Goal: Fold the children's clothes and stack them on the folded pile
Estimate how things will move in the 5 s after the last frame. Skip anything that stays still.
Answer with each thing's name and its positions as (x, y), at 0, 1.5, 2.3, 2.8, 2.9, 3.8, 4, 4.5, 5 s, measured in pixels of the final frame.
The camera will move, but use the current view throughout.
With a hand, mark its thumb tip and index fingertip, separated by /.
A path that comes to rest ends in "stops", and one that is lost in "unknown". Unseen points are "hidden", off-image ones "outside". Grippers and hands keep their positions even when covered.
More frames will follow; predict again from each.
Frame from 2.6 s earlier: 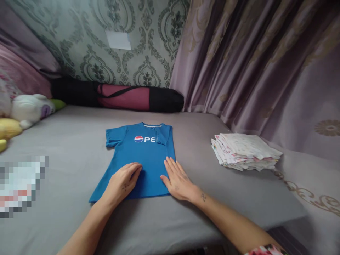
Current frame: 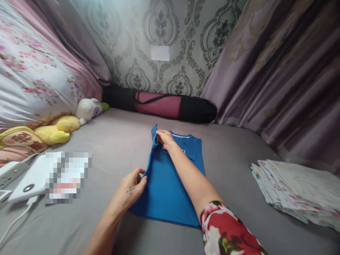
blue Pepsi T-shirt: (173, 177) (181, 178) (178, 176) stops
left hand: (148, 176)/(147, 176) (162, 186)/(163, 188) (163, 190)/(167, 176) (173, 197)/(170, 176) (173, 197)/(170, 176) (151, 168)/(154, 165) (141, 163)/(142, 160) (141, 163)/(141, 161) (144, 165)/(145, 163)
right hand: (156, 132)/(155, 131) (172, 135)/(169, 136) (165, 131)/(164, 131) (159, 140)/(162, 134) (159, 140)/(162, 134) (157, 151)/(161, 141) (153, 160)/(159, 149) (142, 181)/(149, 165) (134, 215)/(143, 186)

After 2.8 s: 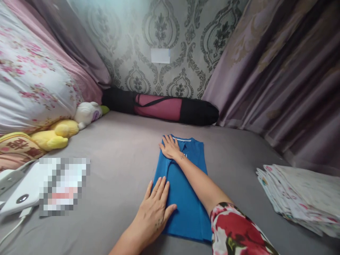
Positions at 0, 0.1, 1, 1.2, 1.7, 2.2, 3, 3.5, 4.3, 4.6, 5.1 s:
blue Pepsi T-shirt: (182, 184) (182, 184) (181, 182) (181, 182) (181, 182) (181, 182) (181, 182) (182, 183) (183, 178) (184, 173) (183, 171)
left hand: (175, 206)/(171, 183) (175, 206)/(172, 183) (152, 175)/(154, 171) (141, 169)/(142, 166) (141, 170)/(141, 167) (144, 171)/(145, 169) (165, 228)/(163, 210) (155, 227)/(166, 215) (158, 198)/(159, 199) (162, 186)/(159, 191) (157, 183)/(155, 178)
right hand: (160, 144)/(163, 137) (160, 144)/(163, 137) (158, 155)/(162, 145) (154, 165)/(160, 153) (142, 189)/(149, 171) (133, 228)/(143, 194) (200, 238)/(199, 207) (205, 247)/(198, 219) (216, 225)/(203, 205) (213, 199)/(207, 193) (213, 196)/(209, 188)

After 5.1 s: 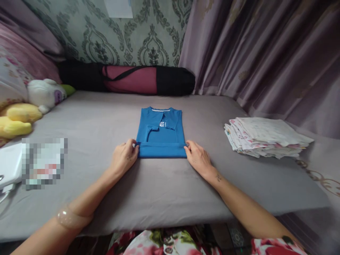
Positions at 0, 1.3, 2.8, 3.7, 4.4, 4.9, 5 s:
blue Pepsi T-shirt: (161, 133) (161, 132) (161, 132) (160, 133) (161, 132) (161, 120) (161, 119)
left hand: (138, 146)/(137, 144) (159, 142)/(160, 131) (152, 129)/(152, 123) (140, 156)/(147, 152) (141, 148)/(145, 144) (141, 122)/(142, 126) (143, 116)/(144, 119)
right hand: (187, 148)/(185, 143) (165, 142)/(165, 130) (150, 141)/(151, 128) (180, 158)/(175, 150) (188, 152)/(177, 145) (184, 126)/(181, 127) (183, 120)/(181, 122)

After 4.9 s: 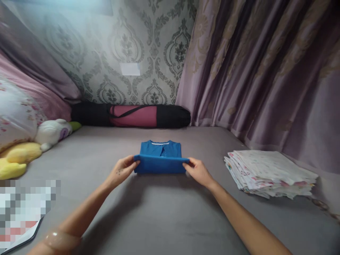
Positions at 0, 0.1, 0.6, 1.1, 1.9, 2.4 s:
blue Pepsi T-shirt: (161, 159) (161, 157) (161, 152) stops
left hand: (141, 162)/(141, 164) (142, 155)/(144, 156) (144, 144)/(146, 144) (146, 143)/(146, 143) (159, 150)/(158, 143) (158, 150)/(154, 143)
right hand: (183, 164)/(181, 164) (182, 156)/(180, 158) (178, 144)/(177, 145) (177, 143)/(179, 146) (161, 151)/(159, 143) (163, 150)/(163, 143)

